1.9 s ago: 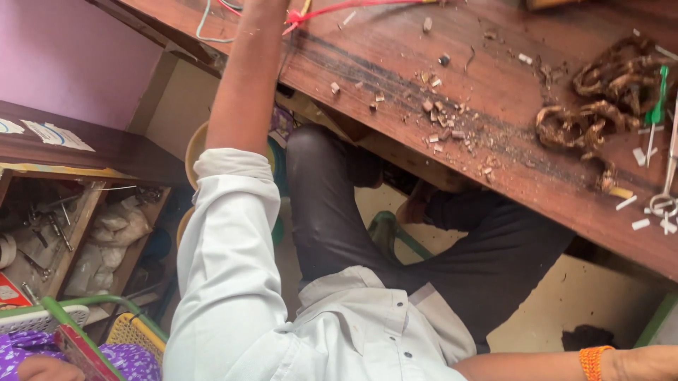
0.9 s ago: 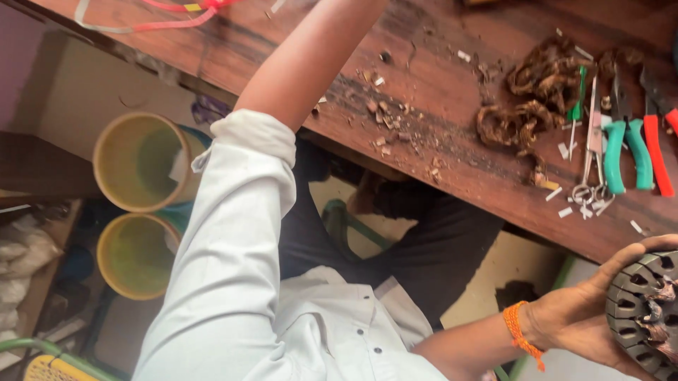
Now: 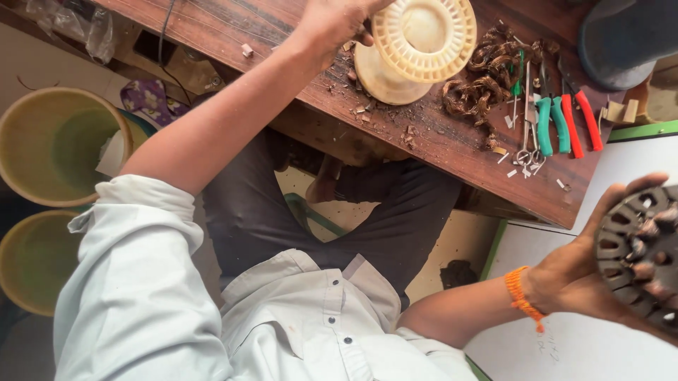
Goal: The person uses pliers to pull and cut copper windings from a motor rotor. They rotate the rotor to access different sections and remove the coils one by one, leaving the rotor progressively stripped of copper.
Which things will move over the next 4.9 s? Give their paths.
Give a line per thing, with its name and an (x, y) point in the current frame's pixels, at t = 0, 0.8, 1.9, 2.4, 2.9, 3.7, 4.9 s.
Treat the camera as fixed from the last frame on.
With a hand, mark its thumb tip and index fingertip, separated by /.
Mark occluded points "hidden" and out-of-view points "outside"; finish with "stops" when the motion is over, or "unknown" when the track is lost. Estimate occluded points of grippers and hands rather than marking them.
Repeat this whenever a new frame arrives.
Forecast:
motor rotor with copper windings: (651, 257) (481, 8) (417, 10) (417, 10) (427, 27) (428, 35) (440, 69)
cream plastic spool stand: (413, 48) (423, 53) (365, 56) stops
teal-handled long-nose pliers: (549, 106) (549, 106) (549, 106) (539, 100) (524, 88) (479, 38) (465, 112)
left hand: outside outside outside outside outside outside (485, 49)/(468, 38)
right hand: outside (452, 66)/outside (575, 120)/(584, 111) (525, 123)/(564, 85) (561, 152)/(576, 113) (528, 112)/(509, 69) (492, 170)/(503, 206)

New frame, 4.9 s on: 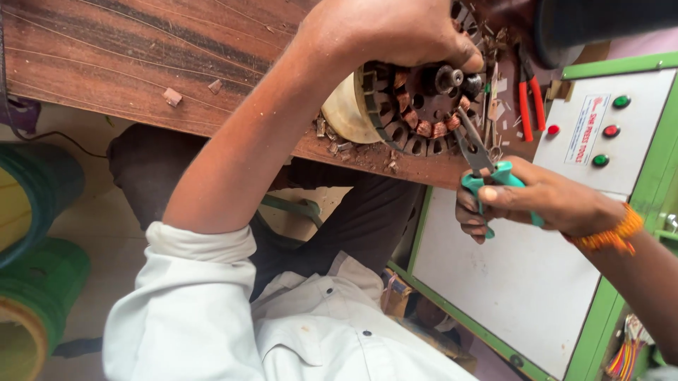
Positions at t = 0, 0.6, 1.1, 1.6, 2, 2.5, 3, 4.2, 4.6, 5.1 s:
motor rotor with copper windings: (429, 90) (429, 98) (432, 80) (437, 88) (443, 98) (449, 101) (446, 117) (419, 117) (422, 129) (440, 118)
teal-handled long-nose pliers: (485, 175) (484, 190) (500, 142) (508, 159) (512, 162) (517, 164) (490, 192) (486, 191) (483, 199) (496, 174)
copper wire coil: (453, 122) (453, 122) (460, 107) (464, 119) (475, 123) (482, 125) (485, 144) (444, 152) (438, 162) (461, 147)
left hand: (470, 57)/(444, 35) (473, 74)/(467, 16) (473, 48)/outside (478, 58)/(482, 16) (485, 59)/(482, 19) (492, 54)/(488, 19) (487, 78)/outside (473, 94)/(479, 50) (475, 95)/(474, 53) (477, 73)/(472, 43)
right hand: (486, 197)/(488, 218) (476, 209)/(479, 226) (500, 157)/(497, 131) (497, 181)/(486, 130) (521, 187)/(508, 119) (483, 194)/(489, 123) (500, 208)/(474, 219) (494, 200)/(454, 199) (458, 218)/(471, 224) (500, 183)/(503, 167)

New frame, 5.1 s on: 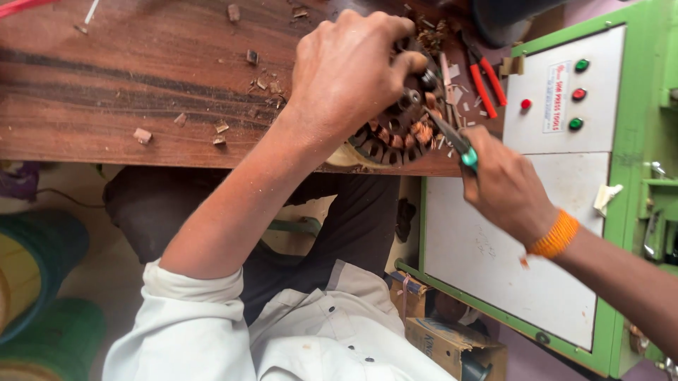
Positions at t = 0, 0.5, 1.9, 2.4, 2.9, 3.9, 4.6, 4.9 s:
motor rotor with copper windings: (400, 108) (372, 85) (331, 67) (331, 67) (331, 67) (368, 92) (383, 94) (390, 98)
teal-handled long-nose pliers: (462, 148) (474, 115) hidden hidden (446, 169) (432, 149) (439, 148) (445, 154)
copper wire coil: (424, 130) (407, 117) stops
left hand: (416, 58)/(407, 32) (407, 40)/outside unknown
right hand: (470, 157)/(469, 142) (462, 122)/(469, 116) (465, 163)/(468, 149) unknown

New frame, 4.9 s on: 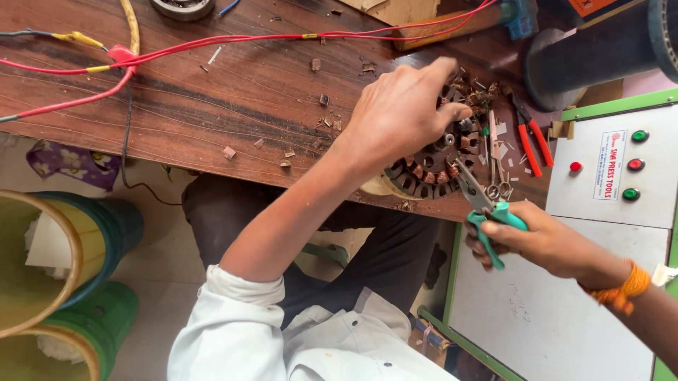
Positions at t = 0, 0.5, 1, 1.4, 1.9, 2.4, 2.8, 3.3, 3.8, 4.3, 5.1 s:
motor rotor with copper windings: (436, 148) (432, 148) (430, 132) (423, 138) (429, 121) (428, 126) (427, 131) (431, 137) (439, 142) (446, 150) (446, 143)
teal-handled long-nose pliers: (485, 207) (476, 222) (483, 188) (472, 203) (521, 188) (497, 146) (522, 172) (485, 199) (487, 200) (492, 215) (490, 205)
copper wire coil: (453, 170) (464, 180) (454, 156) (453, 168) (493, 142) (481, 112) hidden hidden hidden hidden hidden
left hand: (468, 108)/(448, 63) (470, 113)/(450, 74) (456, 92)/(449, 73) (457, 105)/(453, 85) (453, 78)/(441, 57) (439, 78)/(430, 55) (434, 54)/(445, 49) (454, 84)/(454, 59) (460, 105)/(460, 72) (459, 111)/(475, 22) (448, 102)/(481, 27)
right hand: (485, 230)/(480, 240) (494, 230)/(481, 256) (484, 206)/(482, 198) (481, 223)/(455, 221) (514, 209)/(511, 177) (506, 157)/(512, 128) (542, 192)/(538, 165) (498, 220)/(492, 180) (495, 218)/(497, 183) (482, 234)/(491, 245) (483, 220)/(484, 216)

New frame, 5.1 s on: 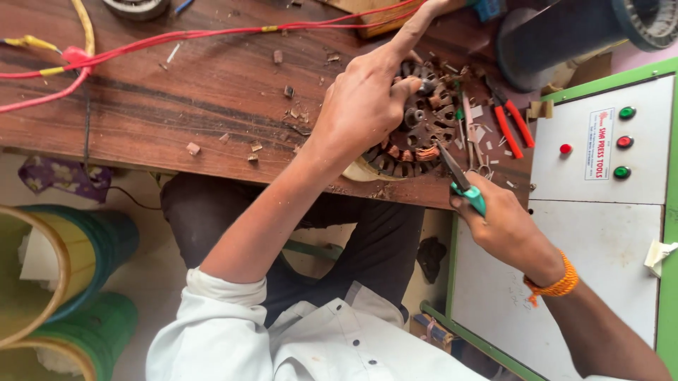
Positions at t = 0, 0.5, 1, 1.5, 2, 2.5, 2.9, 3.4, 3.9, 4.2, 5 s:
motor rotor with copper windings: (408, 125) (406, 121) (411, 117) (410, 120) (410, 120) (410, 120) (410, 120) (410, 120) (410, 120) (410, 120) (394, 114)
teal-handled long-nose pliers: (464, 187) (458, 189) (470, 191) (481, 134) (495, 133) (522, 161) (569, 163) (516, 156) (591, 119) (480, 95) (454, 191)
copper wire coil: (428, 153) (428, 147) (440, 149) (463, 98) (461, 112) (502, 152) (535, 134) (489, 176) (540, 122) (455, 115) hidden
left hand: (410, 84)/(429, 4) (416, 80)/(422, 47) (410, 70)/(413, 1) (390, 52)/(388, 17) (436, 106)/(447, 82) (481, 171)/(526, 130) (498, 142)/(553, 102) (461, 180)/(527, 99) (461, 204)/(509, 143) (416, 232)/(420, 224) (383, 39)/(405, 44)
right hand: (458, 202)/(459, 198) (469, 207)/(437, 208) (465, 200)/(463, 176) (485, 155)/(488, 137) (508, 144)/(514, 129) (513, 164)/(525, 144) (558, 167)/(534, 157) (481, 180)/(492, 151) (541, 130)/(554, 114) (462, 112)/(470, 104) (475, 207)/(469, 172)

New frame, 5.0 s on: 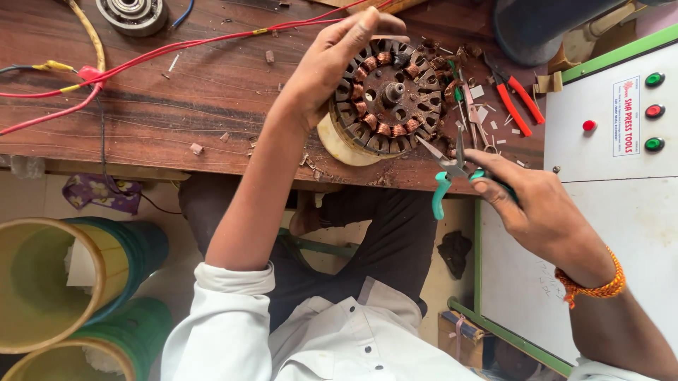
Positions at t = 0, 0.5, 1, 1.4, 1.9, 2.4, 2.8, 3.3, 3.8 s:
motor rotor with copper windings: (389, 99) (399, 109) (410, 113) (409, 118) (404, 124) (399, 113) (395, 109) (396, 111) (387, 106)
teal-handled long-nose pliers: (456, 170) (456, 158) (460, 157) (477, 175) (460, 190) (472, 169) (455, 170) (465, 172) (512, 167)
copper wire coil: (412, 125) (412, 125) (412, 125) (424, 137) (423, 140) (424, 137) (417, 130) (425, 129) (484, 123)
left hand: (367, 24)/(392, 28) (381, 45)/(391, 16) (391, 44)/(377, 10) (391, 55)/(366, 1) (392, 64)/(361, 1) (380, 61)/outside (379, 59)/outside (375, 60)/outside (400, 80)/(399, 15)
right hand: (477, 185)/(470, 150) (468, 175)/(464, 137) (466, 175)/(469, 139) (466, 195)/(479, 208) (475, 194)/(465, 219) (465, 187)/(467, 187) (464, 187)/(434, 191) (462, 194)/(449, 176) (496, 169)/(504, 140)

